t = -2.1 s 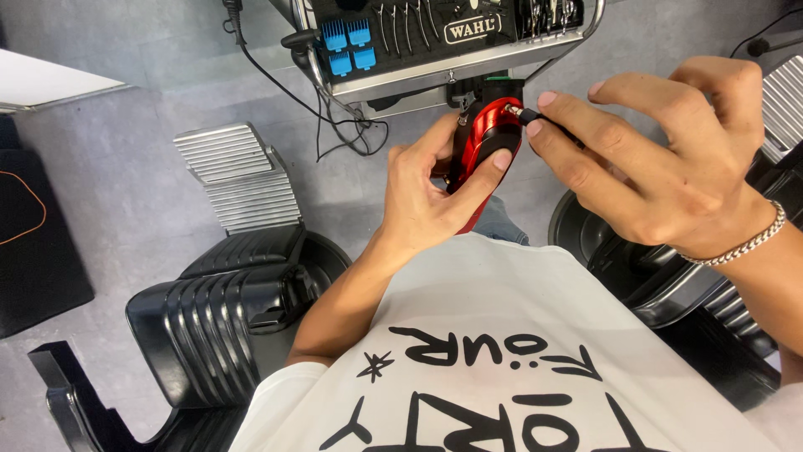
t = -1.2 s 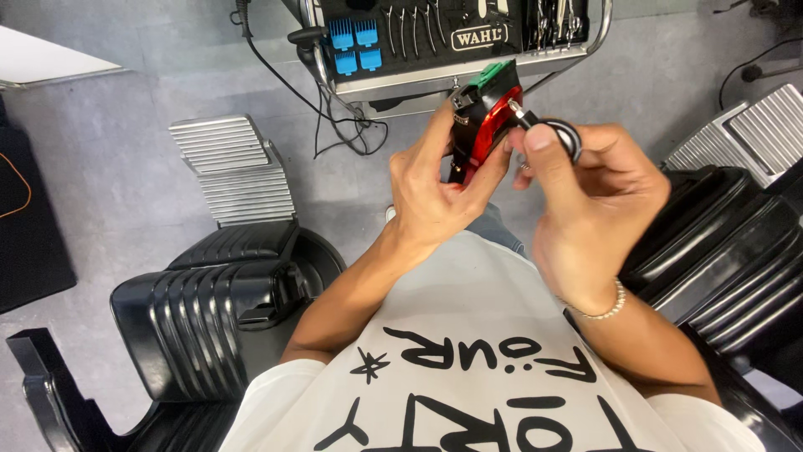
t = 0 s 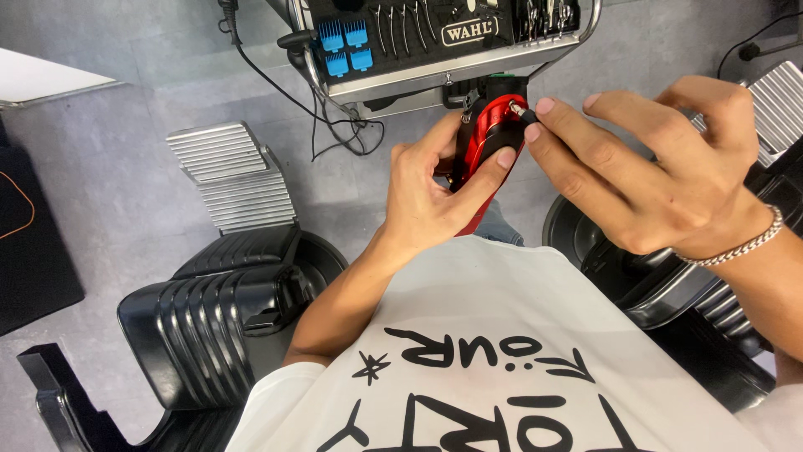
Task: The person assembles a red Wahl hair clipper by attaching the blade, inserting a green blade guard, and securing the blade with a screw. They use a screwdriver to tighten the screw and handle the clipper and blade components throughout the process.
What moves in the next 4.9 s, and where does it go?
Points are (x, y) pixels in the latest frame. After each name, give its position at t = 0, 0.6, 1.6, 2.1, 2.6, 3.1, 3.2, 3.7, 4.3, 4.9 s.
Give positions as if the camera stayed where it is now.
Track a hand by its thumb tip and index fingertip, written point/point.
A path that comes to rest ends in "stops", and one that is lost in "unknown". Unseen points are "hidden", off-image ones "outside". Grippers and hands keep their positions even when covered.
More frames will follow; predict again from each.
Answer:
red and black hair clipper: (486, 144) (477, 129) (484, 141) (489, 152) (490, 147) (477, 134) (475, 131) (481, 143) (485, 152) (466, 137)
small black screwdriver: (533, 121) (538, 125) (545, 124) (543, 131) (543, 125) (539, 135) (540, 132) (545, 135) (538, 133) (527, 138)
left hand: (508, 156)/(496, 122) (502, 143)/(471, 97) (505, 154)/(491, 130) (511, 166)/(498, 129) (511, 162)/(497, 122) (505, 147)/(473, 107) (504, 142)/(463, 95) (498, 157)/(485, 128) (503, 171)/(485, 145) (495, 148)/(453, 109)
right hand: (557, 142)/(541, 117) (525, 119)/(540, 112) (563, 134)/(543, 109) (569, 156)/(547, 125) (567, 143)/(550, 124) (521, 133)/(538, 134) (528, 136)/(531, 139) (571, 134)/(550, 129) (570, 144)/(541, 131) (511, 134)/(524, 129)

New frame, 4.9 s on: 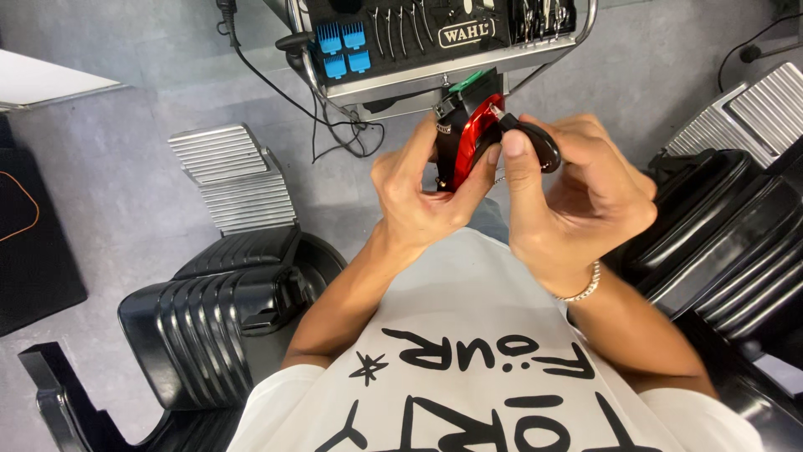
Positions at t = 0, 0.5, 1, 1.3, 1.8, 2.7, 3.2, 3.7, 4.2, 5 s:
red and black hair clipper: (467, 136) (465, 132) (484, 149) (481, 148) (474, 144) (477, 134) (483, 144) (481, 142) (467, 137) (480, 143)
small black screwdriver: (528, 137) (559, 125) (549, 139) (532, 128) (532, 146) (580, 128) (544, 133) (530, 127) (530, 144) (566, 136)
left hand: (496, 147)/(454, 107) (484, 147)/(463, 102) (497, 171)/(490, 126) (497, 168)/(486, 127) (493, 160)/(473, 127) (497, 146)/(464, 98) (500, 164)/(487, 117) (497, 160)/(474, 117) (487, 149)/(455, 98) (504, 158)/(470, 105)
right hand: (512, 133)/(525, 128) (542, 127)/(557, 114) (568, 138)/(549, 133) (561, 146)/(535, 124) (538, 139)/(535, 119) (559, 127)/(579, 113) (560, 133)/(540, 125) (557, 138)/(534, 122) (511, 133)/(532, 133) (558, 140)/(569, 121)

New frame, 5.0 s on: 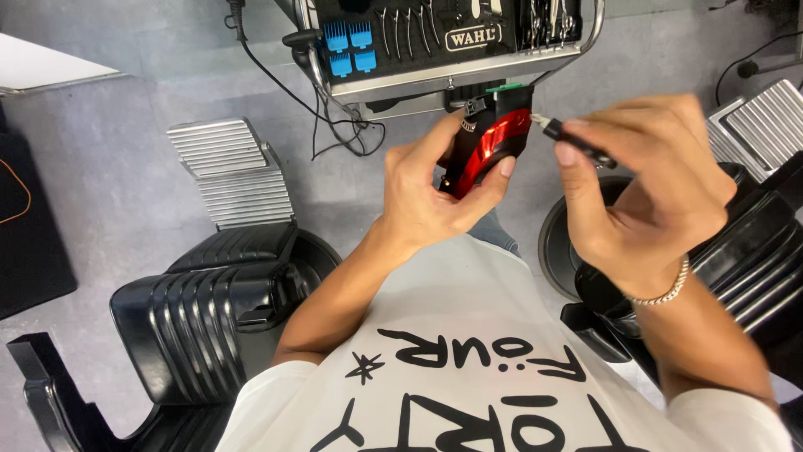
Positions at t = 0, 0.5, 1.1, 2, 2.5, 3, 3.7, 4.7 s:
red and black hair clipper: (486, 144) (488, 150) (491, 146) (475, 138) (480, 134) (478, 138) (474, 139) (423, 128)
small black screwdriver: (573, 141) (558, 146) (542, 138) (549, 144) (548, 137) (527, 130) (534, 148) (652, 117)
left hand: (509, 161)/(478, 106) (511, 167)/(498, 128) (513, 163)/(494, 123) (505, 143)/(459, 83) (499, 152)/(487, 114) (497, 159)/(481, 120) (495, 155)/(472, 102) (438, 111)/(433, 91)
right hand: (564, 144)/(577, 125) (567, 150)/(548, 141) (575, 135)/(548, 125) (536, 148)/(534, 148) (569, 139)/(552, 124) (551, 147)/(533, 131) (527, 136)/(539, 128) (633, 114)/(651, 108)

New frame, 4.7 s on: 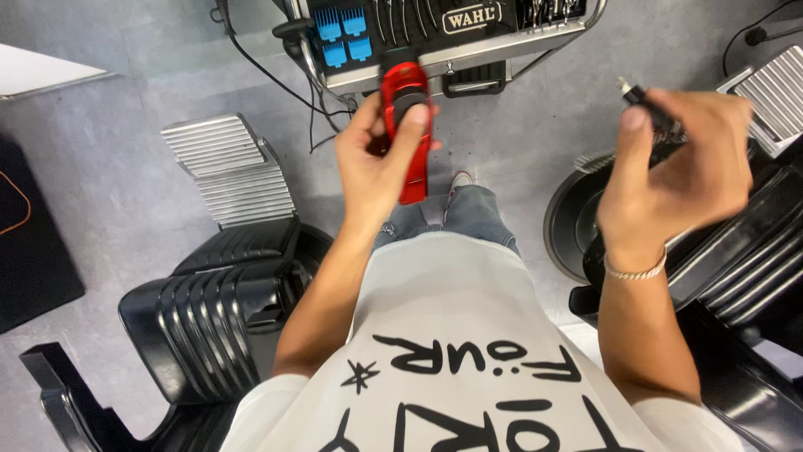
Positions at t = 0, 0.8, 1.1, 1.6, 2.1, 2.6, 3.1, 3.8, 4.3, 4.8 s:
red and black hair clipper: (406, 126) (427, 91) (431, 90) (441, 84) (443, 86) (436, 93) (426, 92) (489, 49) (499, 69) (493, 81)
small black screwdriver: (649, 107) (498, 10) hidden hidden hidden hidden hidden hidden hidden hidden
black clipper blade: hidden hidden hidden hidden (498, 10) (487, 5) (479, 11) (504, 28) (514, 56) (508, 70)
left hand: (421, 108)/(416, 84) (417, 81)/(418, 72) (427, 71)/(416, 75) (458, 63)/(435, 66) (458, 61)/(439, 69) (448, 68)/(432, 75) (438, 62)/(422, 70) (533, 45)/(491, 10) (540, 70)/(504, 30) (523, 75)/(506, 44)
right hand: (627, 103)/(647, 97) outside outside (510, 31)/(511, 15) (509, 15)/(508, 13) (481, 12)/outside (476, 9)/(481, 1) (538, 9)/(541, 3) (544, 49)/(556, 29) (532, 57)/(545, 36)

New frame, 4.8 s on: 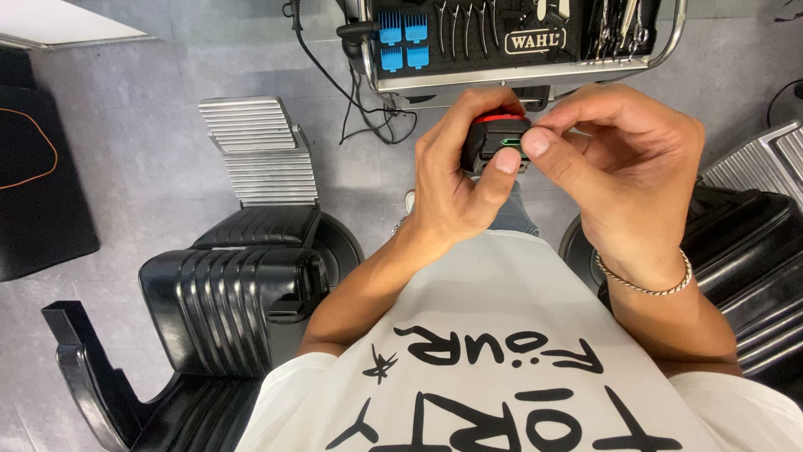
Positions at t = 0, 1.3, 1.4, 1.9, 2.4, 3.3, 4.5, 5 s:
red and black hair clipper: (492, 147) (501, 151) (501, 152) (506, 151) (504, 153) (504, 135) (464, 108) (459, 116)
black clipper blade: (507, 141) (515, 149) (515, 151) (520, 148) (514, 151) (516, 129) (450, 86) (447, 91)
left hand: (520, 152)/(510, 111) (526, 160)/(521, 125) (528, 162)/(522, 126) (515, 157)/(526, 125) (500, 152)/(523, 126) (522, 135)/(518, 121) (453, 78)/(467, 88) (449, 88)/(465, 92)
right hand: (531, 135)/(545, 118) (540, 153)/(549, 153) (541, 156)/(551, 151) (544, 150)/(557, 145) (530, 155)/(546, 155) (605, 115)/(600, 127) (527, 62)/(538, 42) (531, 65)/(545, 39)

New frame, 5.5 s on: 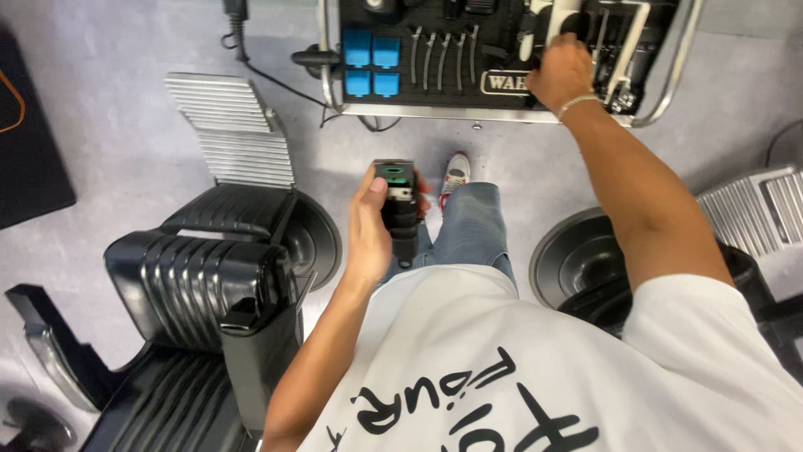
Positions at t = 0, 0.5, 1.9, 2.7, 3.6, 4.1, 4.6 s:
red and black hair clipper: (400, 213) (399, 212) (383, 214) (381, 210) (379, 209) (385, 205) (384, 195)
black clipper blade: (394, 171) (397, 162) (367, 156) (359, 155) (362, 159) (370, 158) (366, 151)
left hand: (377, 179)/(412, 179) (375, 177)/(413, 170) (387, 195)/(389, 171) (383, 195)/(380, 159) (389, 198)/(381, 163) (409, 199)/(392, 164) (401, 186)/(393, 156)
right hand: (535, 76)/(556, 51) (544, 61)/(552, 52) (523, 61)/(528, 42) (517, 59)/(522, 50) (497, 59)/(500, 57) (506, 48)/(517, 43) (512, 60)/(508, 58)

